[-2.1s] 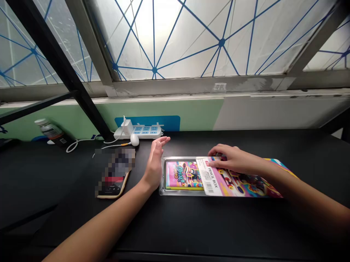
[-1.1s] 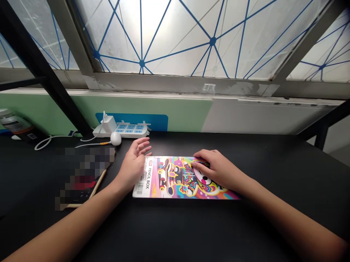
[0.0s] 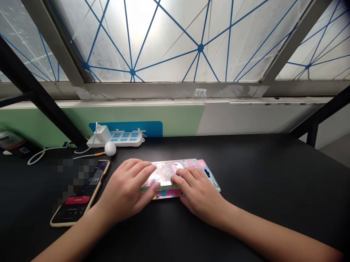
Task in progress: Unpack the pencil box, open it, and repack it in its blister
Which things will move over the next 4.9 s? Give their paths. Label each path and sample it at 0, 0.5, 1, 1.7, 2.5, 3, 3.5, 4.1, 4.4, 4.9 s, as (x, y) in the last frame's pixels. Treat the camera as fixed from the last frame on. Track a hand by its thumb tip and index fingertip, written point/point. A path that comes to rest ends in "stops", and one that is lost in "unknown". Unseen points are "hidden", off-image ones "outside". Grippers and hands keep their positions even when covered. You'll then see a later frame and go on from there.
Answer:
colorful cartoon backing card: (172, 194) (170, 195) (170, 193) (174, 169) (174, 174) (169, 168) (166, 168) (187, 170) (211, 172) (207, 169)
clear plastic blister tray: (168, 175) (169, 175) (170, 177) (174, 178) hidden hidden hidden (129, 160) (161, 173) (161, 173)
green cartoon pencil box: (167, 175) (168, 175) (170, 177) (173, 178) hidden hidden hidden hidden (160, 173) (159, 173)
left hand: (155, 182)/(158, 172) (157, 191)/(162, 167) (161, 195)/(163, 160) (154, 181)/(157, 170) (163, 197)/(163, 164) (156, 189)/(157, 160) (158, 190)/(155, 159) (159, 191)/(154, 159) (160, 194)/(155, 160) (166, 200)/(165, 168)
right hand: (183, 188)/(173, 182) (182, 189)/(179, 171) (194, 185)/(182, 160) (192, 180)/(186, 165) (177, 197)/(171, 180) (149, 204)/(150, 173) (157, 204)/(150, 173) (181, 201)/(170, 173) (202, 194)/(197, 173) (176, 190)/(165, 173)

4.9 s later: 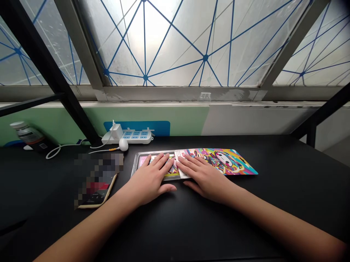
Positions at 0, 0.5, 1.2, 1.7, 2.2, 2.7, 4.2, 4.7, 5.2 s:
colorful cartoon backing card: (214, 162) (254, 170) (188, 189) (183, 187) (181, 173) stops
clear plastic blister tray: (172, 164) (168, 163) (177, 161) (179, 160) (179, 157) (178, 157) (182, 161) stops
green cartoon pencil box: (170, 164) (165, 163) (174, 161) (175, 159) (176, 158) (176, 159) (193, 198) (192, 200) (196, 194)
left hand: (178, 188)/(175, 161) (166, 172)/(166, 160) (173, 169)/(175, 159) (173, 166)/(176, 157) (166, 162)/(166, 153) (166, 161)/(165, 149) (154, 219)/(150, 175) (156, 215)/(149, 177) (155, 206)/(155, 196)
right hand: (186, 180)/(176, 165) (231, 173)/(212, 163) (152, 210)/(147, 199) (154, 211)/(147, 201) (190, 159)/(190, 151) (190, 161)/(190, 153) (225, 202)/(216, 187) (233, 189)/(221, 178) (225, 183)/(225, 188)

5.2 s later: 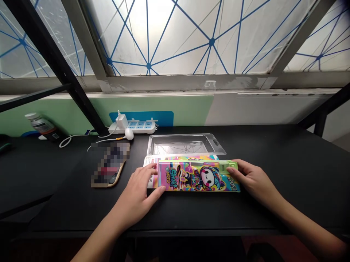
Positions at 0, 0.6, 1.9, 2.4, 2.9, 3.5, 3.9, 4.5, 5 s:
colorful cartoon backing card: (185, 158) (185, 158) (185, 158) (185, 158) (185, 158) (185, 158) (185, 158) (185, 171) (195, 184)
clear plastic blister tray: (185, 145) (185, 145) (185, 145) (185, 145) (185, 145) (185, 145) (184, 140) (183, 139) (178, 139)
green cartoon pencil box: (198, 176) (191, 175) (193, 176) (194, 175) (194, 174) (178, 139) (177, 143) (174, 142) (170, 143)
left hand: (161, 185)/(160, 178) (160, 191)/(156, 164) (158, 183)/(158, 165) (154, 180)/(157, 164) (159, 188)/(155, 161) (161, 147)/(154, 133) (160, 152)/(154, 140) (175, 148)/(172, 139) (169, 147)/(168, 138)
right hand: (225, 166)/(225, 172) (204, 168)/(202, 163) (230, 211)/(225, 197) (232, 195)/(222, 161) (227, 190)/(223, 161) (200, 143)/(199, 129) (199, 148)/(197, 138) (192, 201)/(179, 165) (190, 172)/(192, 166)

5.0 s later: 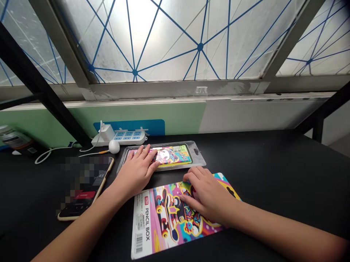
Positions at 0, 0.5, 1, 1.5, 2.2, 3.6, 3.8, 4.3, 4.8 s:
colorful cartoon backing card: (187, 209) (215, 182) (226, 175) (234, 175) (237, 177) (189, 180) (189, 178) (192, 178) (188, 175)
clear plastic blister tray: (161, 157) (156, 164) (161, 168) (165, 169) (165, 171) hidden hidden hidden hidden
green cartoon pencil box: (159, 156) (153, 163) (154, 167) (156, 169) (157, 171) hidden hidden hidden hidden
left hand: (157, 162)/(157, 151) (159, 163)/(157, 160) (161, 168)/(156, 166) (163, 171)/(163, 157) (164, 172)/(163, 159) (135, 147)/(144, 146) (146, 159)/(145, 147) (149, 159)/(140, 142) (143, 145)/(148, 153)
right hand: (180, 194)/(184, 184) (203, 159)/(212, 165) (201, 159)/(201, 159) (207, 158)/(214, 163) (205, 158)/(212, 162) (156, 164)/(163, 161) (162, 171)/(164, 162) (201, 162)/(201, 160) (203, 162)/(210, 158)

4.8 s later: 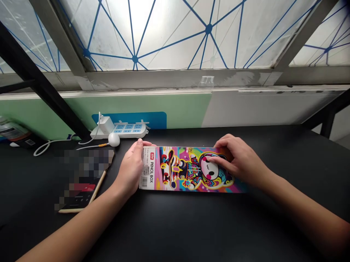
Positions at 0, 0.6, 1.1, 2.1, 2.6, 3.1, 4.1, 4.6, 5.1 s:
colorful cartoon backing card: (192, 170) (181, 177) (181, 186) (186, 144) (186, 153) (190, 164) (207, 163) (209, 163) (236, 161)
clear plastic blister tray: hidden (178, 166) (180, 167) (185, 162) (186, 161) (171, 158) (147, 152) (146, 153) (179, 165)
green cartoon pencil box: hidden (178, 166) (180, 167) (185, 162) (185, 161) hidden hidden hidden (179, 165)
left hand: (144, 139)/(150, 146) (124, 136)/(144, 160) (171, 181)/(170, 158) (173, 170)/(168, 140) (164, 165)/(163, 155) (171, 180)/(178, 166) (178, 185)/(171, 150) (179, 186)/(171, 152) (179, 183)/(177, 157)
right hand: (208, 157)/(215, 153) (210, 172)/(202, 162) (200, 187)/(190, 166) (205, 164)/(207, 144) (209, 161)/(210, 150) (193, 184)/(184, 169) (221, 185)/(208, 175) (185, 195)/(174, 169) (200, 190)/(191, 160)

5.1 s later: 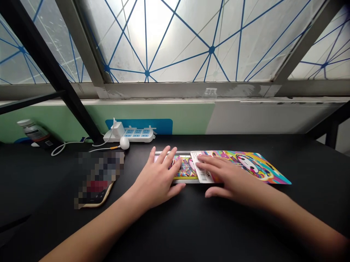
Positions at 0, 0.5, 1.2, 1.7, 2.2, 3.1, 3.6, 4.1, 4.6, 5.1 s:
colorful cartoon backing card: (238, 166) (231, 164) (252, 161) (205, 211) (187, 193) stops
clear plastic blister tray: (186, 167) (176, 165) (168, 158) (172, 157) (183, 160) (178, 159) (178, 158) (179, 157) (179, 158) (179, 163)
green cartoon pencil box: (186, 167) (174, 165) (166, 158) (169, 157) (179, 160) (175, 158) stops
left hand: (185, 184)/(184, 160) (177, 177)/(178, 157) (169, 164)/(168, 151) (171, 163)/(169, 151) (170, 168)/(174, 155) (170, 165)/(171, 155) (170, 165)/(172, 154) (171, 165)/(172, 154) (170, 165)/(172, 154) (165, 160)/(165, 146)
right hand: (205, 192)/(197, 164) (201, 177)/(189, 163) (227, 158)/(206, 152) (178, 248)/(165, 229) (155, 230)/(148, 201) (155, 218)/(152, 201) (155, 217)/(150, 200) (193, 154)/(194, 152) (192, 161)/(190, 149) (192, 163)/(192, 149)

